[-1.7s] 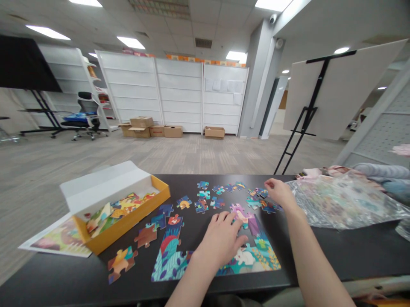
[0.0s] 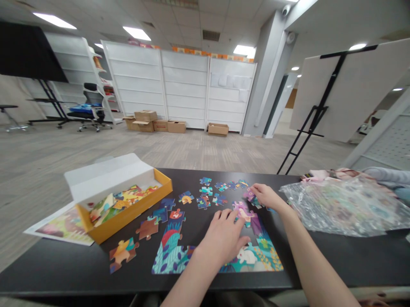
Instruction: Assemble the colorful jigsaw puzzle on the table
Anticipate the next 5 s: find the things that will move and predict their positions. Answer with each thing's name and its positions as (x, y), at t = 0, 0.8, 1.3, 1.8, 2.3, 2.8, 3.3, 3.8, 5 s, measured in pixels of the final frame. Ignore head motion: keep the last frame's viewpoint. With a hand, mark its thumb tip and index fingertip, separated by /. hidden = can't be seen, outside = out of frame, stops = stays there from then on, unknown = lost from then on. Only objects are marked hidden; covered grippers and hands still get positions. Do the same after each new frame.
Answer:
purple edge puzzle piece: (249, 194) (254, 196) (250, 206) stops
blue puzzle piece: (160, 215) (160, 215) (160, 215) (160, 215) (160, 215) (160, 215) (159, 217) (157, 219) (239, 187)
left hand: (250, 239)/(247, 221) (250, 238)/(246, 221) (250, 238)/(246, 221) (250, 239)/(247, 221) (250, 239)/(246, 221) (248, 237)/(244, 215) (175, 207)/(179, 201) (159, 221)/(164, 208) (220, 205)/(223, 199)
right hand: (250, 188)/(253, 196) (254, 191)/(257, 195) (249, 204)/(248, 201) (248, 206)/(246, 201) (246, 208)/(245, 206) (245, 194)/(246, 198) (249, 187)/(250, 190) (250, 187)/(251, 190) (241, 190)/(240, 185)

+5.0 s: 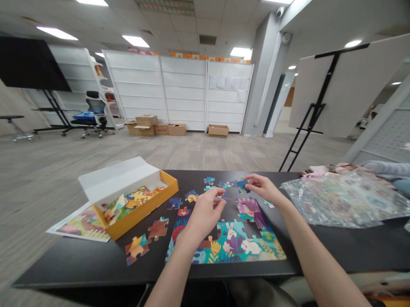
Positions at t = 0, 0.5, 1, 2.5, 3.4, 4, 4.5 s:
blue puzzle piece: (242, 184) (247, 191) (246, 193) (268, 188) hidden hidden hidden
left hand: (224, 201)/(227, 195) (222, 206)/(223, 202) (221, 209)/(222, 206) (213, 209)/(213, 208) (214, 210)/(215, 208) stops
right hand: (244, 187)/(242, 182) (250, 193)/(249, 189) (250, 195)/(249, 191) (266, 190)/(267, 187) (247, 188)/(249, 186) (241, 192)/(241, 188) (240, 193)/(241, 189)

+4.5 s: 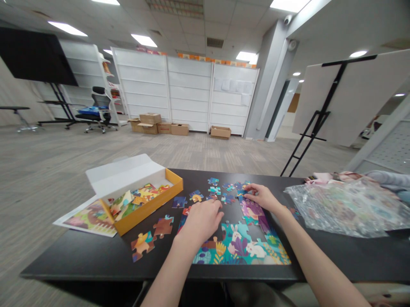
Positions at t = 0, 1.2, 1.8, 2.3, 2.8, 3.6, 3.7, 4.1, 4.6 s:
blue patterned puzzle piece: (228, 200) (229, 201) (276, 185) hidden hidden hidden hidden hidden hidden
left hand: (221, 213)/(220, 210) (208, 207)/(207, 206) (209, 207)/(208, 205) (196, 198)/(197, 198) (160, 205)/(160, 205) (166, 214)/(167, 213) (169, 214)/(170, 212) (175, 212)/(176, 209) (181, 210)/(179, 209)
right hand: (245, 196)/(245, 192) (230, 204)/(232, 199) (282, 181)/(276, 179) (277, 189)/(273, 188) (267, 188)/(265, 189) (256, 188)/(254, 187) (256, 188)/(254, 188) (252, 181)/(253, 181) (249, 186)/(251, 185)

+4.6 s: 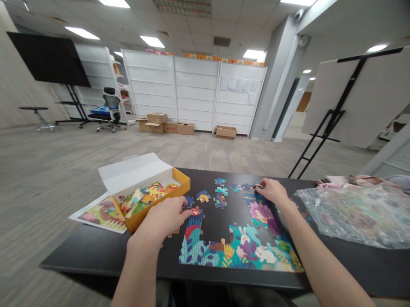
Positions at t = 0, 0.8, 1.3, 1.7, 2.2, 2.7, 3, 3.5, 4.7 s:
dark blue leafy puzzle piece: (256, 188) (245, 197) (246, 197) hidden hidden hidden hidden hidden hidden
blue and teal puzzle piece: (237, 188) (237, 188) (237, 188) (237, 188) (236, 187) (234, 184) (227, 192) (223, 194) (237, 202)
left hand: (188, 210)/(186, 209) (188, 210)/(186, 209) (189, 210)/(186, 210) (191, 211)/(188, 210) (197, 210)/(194, 208) (204, 204)/(204, 203) (217, 202)/(218, 196) (218, 200)/(219, 195) (229, 206)/(233, 203)
right hand: (256, 188)/(259, 187) (244, 202)/(241, 197) (245, 201)/(242, 198) (238, 190)/(238, 190) (235, 189)/(236, 187) (236, 186)/(236, 180) (231, 191)/(232, 190) (231, 195)/(228, 194) (242, 205)/(241, 202)

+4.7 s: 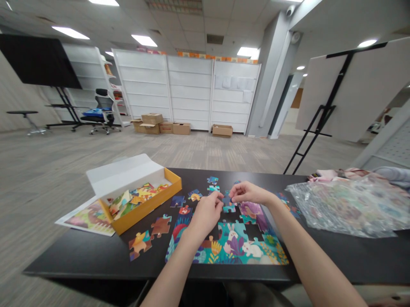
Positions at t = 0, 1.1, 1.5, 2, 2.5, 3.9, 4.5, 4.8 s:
left hand: (220, 204)/(224, 201) (214, 201)/(216, 200) (213, 201)/(216, 201) (213, 202)/(216, 202) (212, 201)/(213, 201) (202, 202)/(203, 201) (211, 211)/(214, 205) (210, 211)/(214, 207)
right hand: (232, 202)/(232, 200) (237, 203)/(237, 200) (236, 203)/(236, 201) (236, 203)/(235, 202) (234, 197)/(235, 198) (221, 194)/(218, 188) (242, 185)/(245, 185) (241, 186)/(242, 183)

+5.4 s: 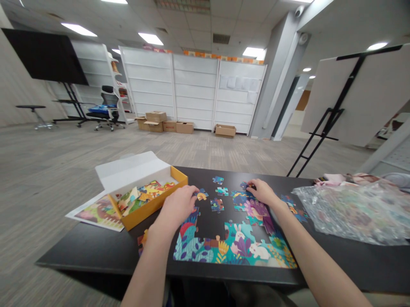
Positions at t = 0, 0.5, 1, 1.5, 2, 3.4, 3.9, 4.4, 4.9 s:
brown puzzle piece: (169, 224) (169, 224) (169, 224) (170, 223) (188, 207) (171, 219) stops
orange multicolored puzzle piece: (142, 240) (142, 240) (142, 240) (142, 240) (142, 240) (148, 246) (147, 242) (206, 221) (219, 230)
left hand: (195, 197)/(199, 194) (172, 196)/(174, 193) (168, 211)/(172, 207) (163, 231)/(171, 212) (180, 203)/(184, 198) (148, 247)/(155, 226) (142, 248)/(152, 231) (205, 213)/(211, 214) (219, 221)/(223, 220)

